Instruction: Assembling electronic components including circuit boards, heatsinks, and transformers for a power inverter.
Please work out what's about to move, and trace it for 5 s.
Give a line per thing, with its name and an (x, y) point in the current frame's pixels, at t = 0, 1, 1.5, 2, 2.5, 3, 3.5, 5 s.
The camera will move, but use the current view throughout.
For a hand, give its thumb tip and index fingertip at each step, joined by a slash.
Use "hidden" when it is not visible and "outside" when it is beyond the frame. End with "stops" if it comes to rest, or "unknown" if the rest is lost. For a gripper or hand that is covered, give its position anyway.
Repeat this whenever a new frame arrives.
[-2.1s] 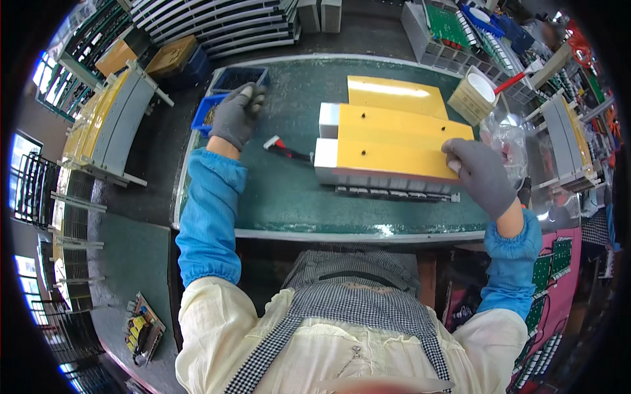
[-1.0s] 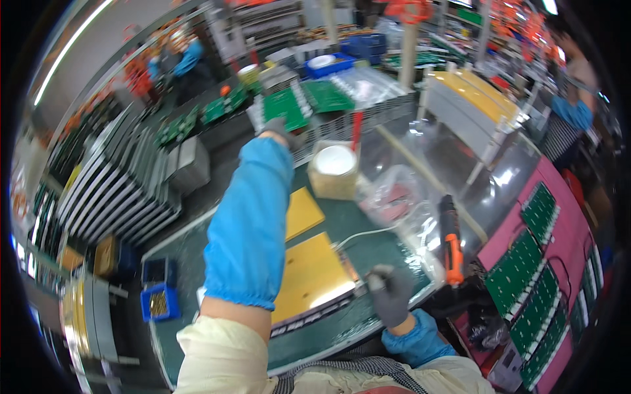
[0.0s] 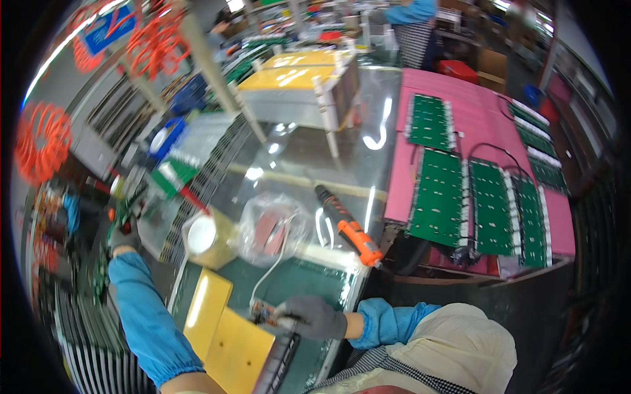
green circuit board with red capacitors: (126, 212) outside (304, 362) (185, 325) (222, 384) (228, 381) (226, 383) outside
left hand: (123, 224)/(122, 222) outside/(284, 382) outside/(293, 381) outside outside/(185, 388) outside/(194, 386) outside/(194, 384) outside/(172, 364)
right hand: (281, 325)/(276, 316) (366, 353)/(296, 345) (364, 380)/(339, 342) (262, 392)/(182, 329) (265, 378)/(193, 376) (269, 382)/(201, 375) (269, 390)/(200, 375) (229, 369)/(167, 326)

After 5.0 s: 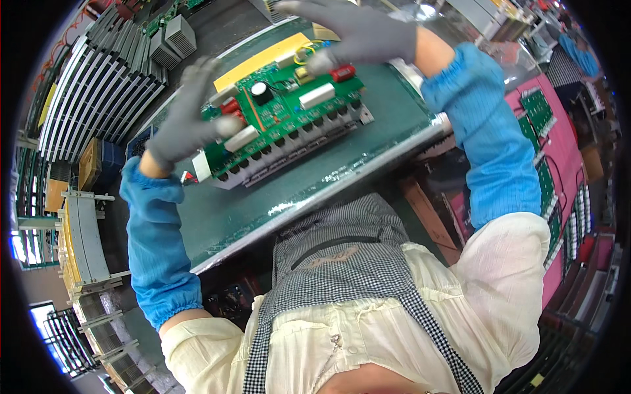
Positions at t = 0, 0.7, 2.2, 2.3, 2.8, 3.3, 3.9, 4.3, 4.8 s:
green circuit board with red capacitors: (276, 110) (253, 119) (248, 125) (248, 119) (252, 122) (251, 122) (252, 119) (252, 118) (278, 105)
red and black cable with white connector: (187, 177) (187, 177) (206, 92) (198, 102) (208, 118) (202, 125) (202, 127) (202, 128) (208, 137)
left hand: (231, 133)/(211, 66) (187, 190)/(197, 183) (202, 106)/(207, 103) (193, 118)/(205, 112) (206, 116)/(212, 133) (214, 125)/(205, 129) (223, 128)/(208, 138) (217, 131)/(202, 130) (214, 154)/(204, 134)
right hand: (302, 76)/(275, 8) (269, 130)/(222, 78) (270, 147)/(222, 93) (268, 147)/(220, 93) (263, 151)/(221, 92) (262, 152)/(219, 93) unknown

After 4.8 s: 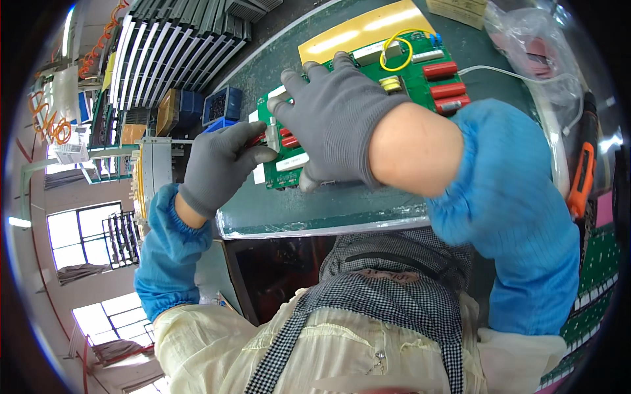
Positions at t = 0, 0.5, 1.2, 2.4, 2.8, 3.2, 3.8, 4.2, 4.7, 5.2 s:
green circuit board with red capacitors: (360, 108) (354, 107) (312, 136) (355, 104) (348, 104) (347, 102) (344, 126) (318, 156) (256, 164) (258, 171)
heatsink assembly with yellow insulation sheet: (338, 180) (338, 180) (338, 180) (366, 164) (365, 160) (362, 161) (354, 182) (359, 230) (306, 179) (298, 181)
red and black cable with white connector: (266, 136) (266, 131) (239, 146) stops
left hand: (273, 157)/(264, 129) (275, 152)/(268, 128) (257, 181)/(265, 168) (299, 201)/(276, 170) (300, 191)/(274, 162) (310, 189)/(279, 166) (293, 187)/(277, 158) (215, 123)/(254, 106) (201, 132)/(211, 110) (277, 185)/(253, 118)
right hand: (315, 179)/(290, 102) (315, 167)/(286, 94) (351, 91)/outside (499, 60)/(473, 76) (476, 51)/(460, 81) (481, 49)/(464, 57) (510, 89)/(483, 83) (387, 247)/(371, 239) (288, 273)/(280, 239) (286, 278)/(276, 247)

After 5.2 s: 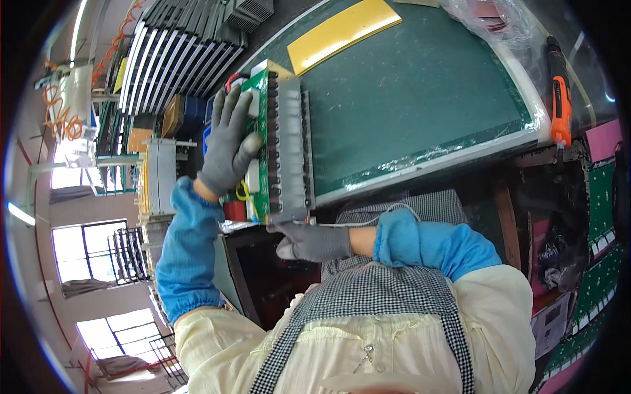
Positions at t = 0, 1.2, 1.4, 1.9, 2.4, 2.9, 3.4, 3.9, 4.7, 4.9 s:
green circuit board with red capacitors: (254, 143) (275, 128) (290, 118) (323, 89) (327, 88) (323, 88) (351, 99) (298, 36) stops
heatsink assembly with yellow insulation sheet: (289, 148) (320, 177) (349, 155) (333, 140) (336, 140) (334, 141) (404, 122) (412, 120) stops
left hand: (268, 141)/(249, 92) (202, 172)/(217, 156) (207, 156)/(220, 141) (219, 123)/(241, 110) (215, 132)/(238, 115) (167, 96)/(176, 69) unknown
right hand: (281, 251)/(272, 224) (333, 202)/(327, 199) (373, 155)/(359, 161) (435, 76)/(412, 115) (426, 74)/(412, 116) (421, 79)/(388, 110) (448, 176)/(465, 161) unknown

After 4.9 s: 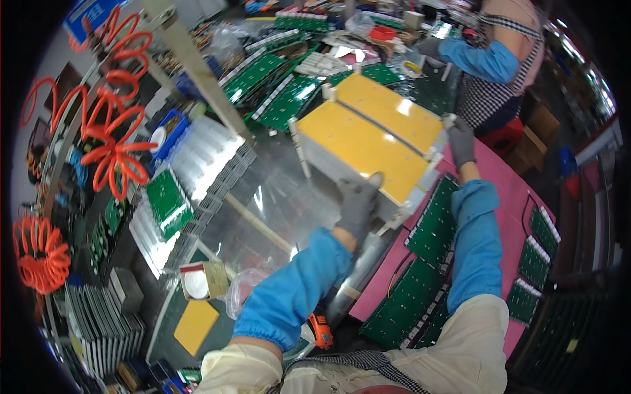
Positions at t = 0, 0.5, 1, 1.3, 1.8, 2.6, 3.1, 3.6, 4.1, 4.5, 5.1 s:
green circuit board with red capacitors: (192, 378) (192, 378) (192, 378) (192, 378) (226, 377) (251, 326) (303, 188) (336, 160) (318, 175) stops
heatsink assembly with yellow insulation sheet: (257, 376) (257, 376) (257, 376) (257, 376) (236, 377) (263, 316) (302, 215) (331, 190) (314, 192) stops
yellow-topped heatsink unit with white legs: (370, 138) (421, 119) (402, 124) stops
left hand: (377, 178)/(357, 180) (432, 141)/(399, 149) (242, 322)/(238, 281) outside outside/(195, 381) (175, 349)/(187, 316) (226, 169)/(250, 167) (274, 142)/(281, 140) (231, 337)/(227, 321) (205, 393)/(202, 389) outside/(207, 393)
right hand: (444, 119)/(441, 115) (493, 97)/(486, 95) (500, 104)/(501, 101) (295, 330)/(290, 323) (251, 363)/(251, 369) (372, 273)/(324, 283) (384, 185)/(348, 209) (403, 169)/(382, 178) (236, 350)/(221, 330) (172, 267)/(181, 255) (159, 288)/(168, 267)

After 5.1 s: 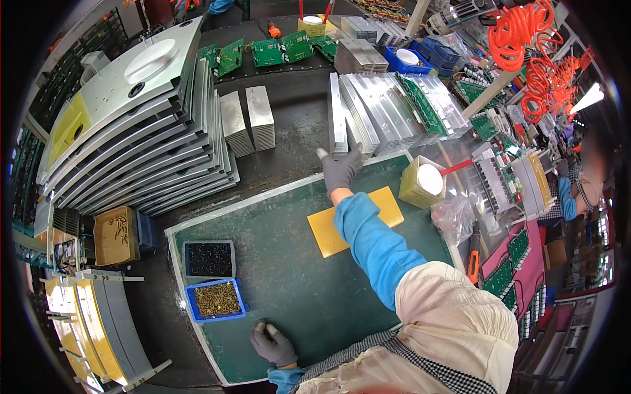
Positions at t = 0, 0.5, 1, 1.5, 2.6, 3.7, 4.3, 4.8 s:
long finned aluminium heatsink: (337, 113) (330, 113) (334, 116) (367, 185) (403, 316) (371, 290) (367, 284) (375, 274)
long finned aluminium heatsink: (357, 113) (343, 113) (345, 107) (374, 160) (415, 305) (369, 275) (367, 262) (367, 262)
left hand: (269, 328)/(263, 324) (268, 328)/(262, 324) (270, 326)/(264, 323) (269, 324)/(263, 321) (417, 338)/(405, 342) (332, 340)/(312, 301) (299, 323)/(283, 292) (356, 328)/(320, 307)
right hand: (320, 154)/(363, 145) (317, 152)/(360, 140) (337, 131)/(347, 109) (435, 179)/(409, 174) (437, 263)/(426, 241) (435, 262)/(414, 251) (430, 259)/(426, 238) (424, 266)/(424, 254)

